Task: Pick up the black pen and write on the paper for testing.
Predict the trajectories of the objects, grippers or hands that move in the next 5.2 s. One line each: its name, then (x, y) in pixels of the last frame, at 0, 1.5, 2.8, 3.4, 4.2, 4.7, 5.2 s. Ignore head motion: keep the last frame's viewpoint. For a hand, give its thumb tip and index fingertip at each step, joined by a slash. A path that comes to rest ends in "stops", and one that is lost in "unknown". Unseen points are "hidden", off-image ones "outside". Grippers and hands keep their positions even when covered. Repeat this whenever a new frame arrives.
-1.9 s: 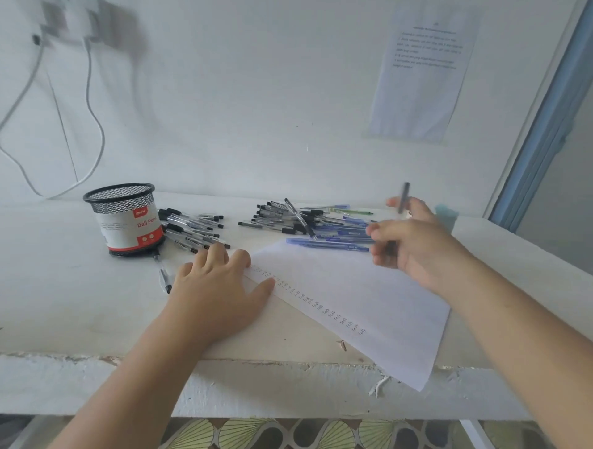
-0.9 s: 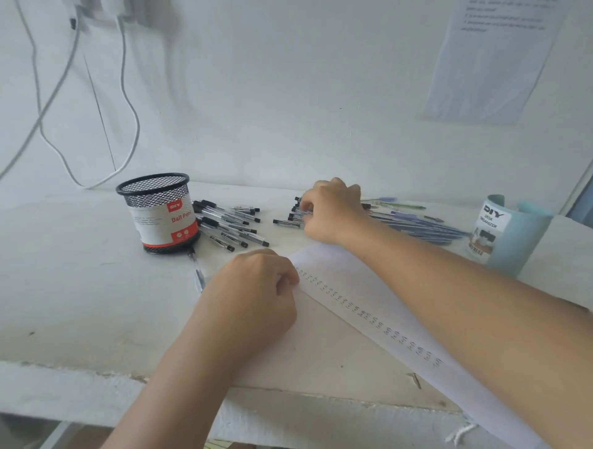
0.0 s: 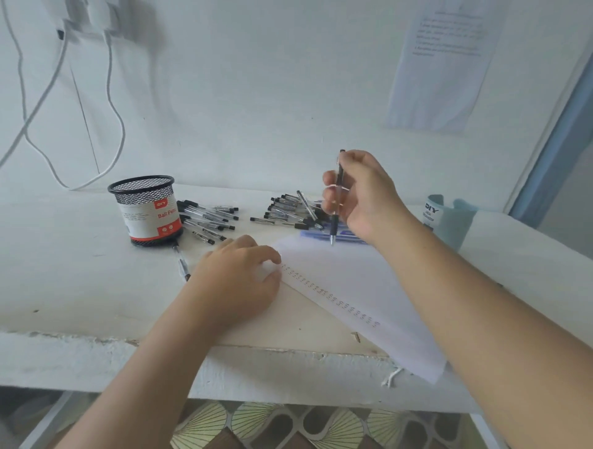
black pen with clear barrel: (337, 196) (415, 284) (419, 281) (378, 204) hidden hidden hidden
white sheet of paper: (361, 292) (352, 287) (354, 289) (371, 293) (338, 292) (328, 291) (298, 283)
left hand: (277, 268)/(282, 264) (281, 263)/(280, 260) (281, 266)/(281, 262) (284, 267)/(281, 260) (271, 268)/(271, 253) (252, 263)/(265, 259) (249, 262)/(264, 265)
right hand: (338, 161)/(343, 164) (367, 310)/(396, 313) (373, 304)/(404, 303) (371, 189)/(363, 192) (300, 211)/(289, 212) (264, 205)/(254, 205) (244, 208)/(233, 216)

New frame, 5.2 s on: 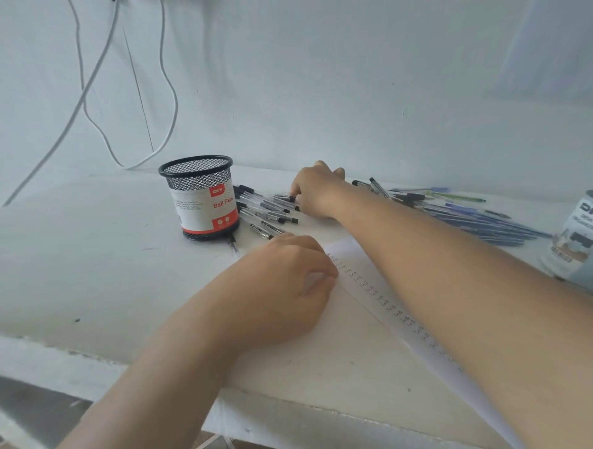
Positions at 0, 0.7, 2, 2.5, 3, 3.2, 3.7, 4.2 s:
black pen with clear barrel: (275, 197) (428, 192) outside outside outside outside outside (580, 283)
white sheet of paper: (394, 310) (480, 341) (469, 326) (470, 326) (472, 323) (474, 325) (481, 335) (497, 340)
left hand: (327, 275)/(342, 277) (353, 278)/(334, 289) (424, 316)/(352, 275) (424, 315)/(350, 275) (425, 316)/(351, 275) (426, 317)/(350, 275) (423, 312)/(352, 275) (374, 293)/(357, 271)
right hand: (307, 196)/(293, 205) (452, 132)/(444, 137) (499, 379)/(567, 401) (499, 380)/(561, 397) (508, 383)/(575, 401) (517, 387)/(590, 411) (550, 361)/outside (557, 261)/(543, 259)

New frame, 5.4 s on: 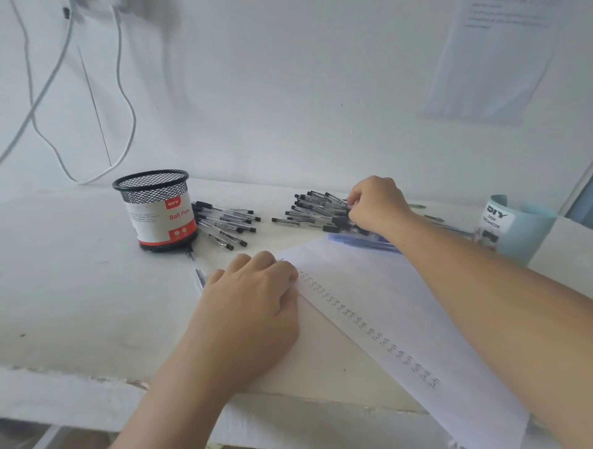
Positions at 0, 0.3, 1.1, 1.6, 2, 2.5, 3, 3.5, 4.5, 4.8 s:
black pen with clear barrel: hidden hidden (242, 213) (356, 167) (476, 242) (509, 312) (535, 322) (518, 331) stops
white sheet of paper: (394, 319) (399, 321) (348, 308) (398, 320) (415, 321) (418, 321) (406, 314) stops
left hand: (291, 281)/(297, 274) (289, 283)/(297, 275) (283, 282)/(292, 284) (284, 285)/(296, 275) (304, 284)/(298, 282) (313, 285)/(313, 275) stops
right hand: (362, 213)/(348, 210) (362, 204)/(347, 203) (259, 211)/(258, 216) (358, 106)/(356, 110) (463, 186)/(478, 187) (458, 229)/(460, 244) (450, 368)/(477, 350) (434, 368)/(480, 373) (434, 361)/(487, 373) (434, 357)/(494, 369)

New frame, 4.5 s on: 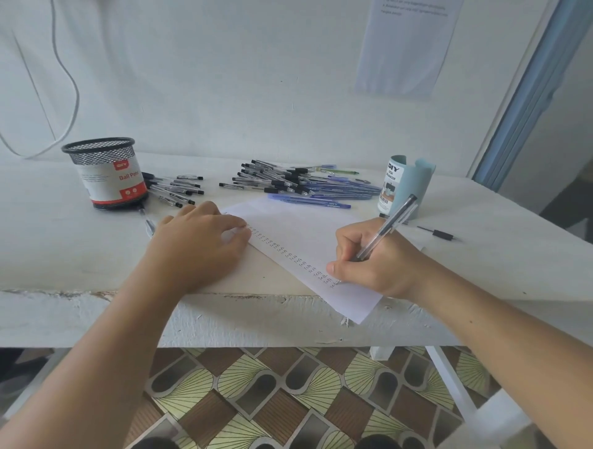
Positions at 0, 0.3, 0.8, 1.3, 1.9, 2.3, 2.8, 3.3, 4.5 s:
black pen with clear barrel: (378, 238) (377, 237) (369, 207) (323, 160) hidden hidden hidden hidden hidden
black pen with clear barrel: hidden hidden hidden hidden hidden (184, 188) (204, 163) (322, 187) (352, 207)
white sheet of paper: (317, 245) (316, 245) (329, 249) (329, 249) (314, 250) (301, 254) (301, 251) (325, 250) (309, 240)
left hand: (246, 223)/(248, 218) (246, 224)/(248, 219) (246, 223)/(248, 221) (245, 221)/(251, 220) (246, 223)/(250, 219) (229, 224)/(229, 230) (240, 224)/(243, 220) (273, 229)/(247, 224) (279, 232)/(240, 215)
right hand: (327, 265)/(357, 266) (329, 264)/(360, 262) (361, 192)/(356, 188) (307, 152)/(309, 157) (282, 168)/(270, 163) (201, 190)/(202, 187) (226, 145)/(224, 149) (314, 140)/(311, 151) (311, 232)/(328, 231)

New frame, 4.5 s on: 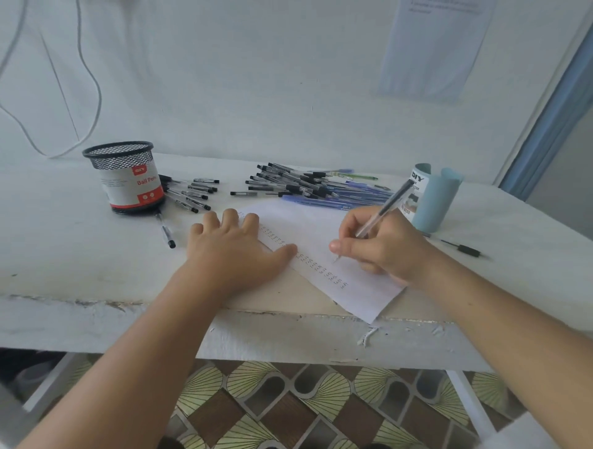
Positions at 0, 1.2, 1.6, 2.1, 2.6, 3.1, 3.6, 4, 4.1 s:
black pen with clear barrel: (373, 221) (388, 245) (393, 244) (402, 233) (371, 209) (308, 156) hidden hidden hidden
left hand: (295, 244)/(256, 223) (291, 244)/(260, 225) (290, 245)/(260, 226) (291, 245)/(259, 227) (258, 236)/(256, 225) (249, 229)/(254, 227) (243, 229)/(248, 228) (240, 228)/(243, 233) (237, 228)/(241, 234)
right hand: (329, 246)/(348, 246) (339, 273)/(368, 275) (344, 272)/(371, 273) (360, 256)/(387, 261) (356, 176)/(346, 178) (300, 152)/(283, 141) (294, 180)/(280, 177) (280, 175)/(268, 178) (267, 182)/(256, 186)

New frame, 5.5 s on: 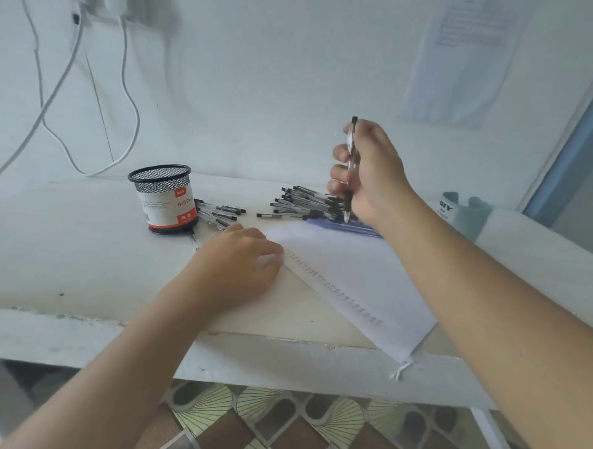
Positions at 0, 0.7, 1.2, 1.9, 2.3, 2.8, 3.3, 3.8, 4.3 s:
black pen with clear barrel: (350, 169) (450, 290) (435, 273) (415, 269) (428, 281) (428, 286) (432, 284) (431, 283) (417, 241)
left hand: (276, 253)/(283, 255) (324, 278)/(279, 257) (323, 277)/(280, 255) (323, 277)/(279, 255) (322, 276)/(281, 255) (321, 277)/(280, 255) (321, 277)/(280, 254) (321, 277)/(280, 255) (317, 274)/(281, 255)
right hand: (354, 128)/(346, 137) (417, 222)/(438, 246) (427, 207)/(417, 245) (376, 265)/(370, 295) (377, 308)/(408, 313) (372, 312)/(409, 315) (374, 310)/(411, 314) (378, 308)/(415, 309) (406, 231)/(398, 225)

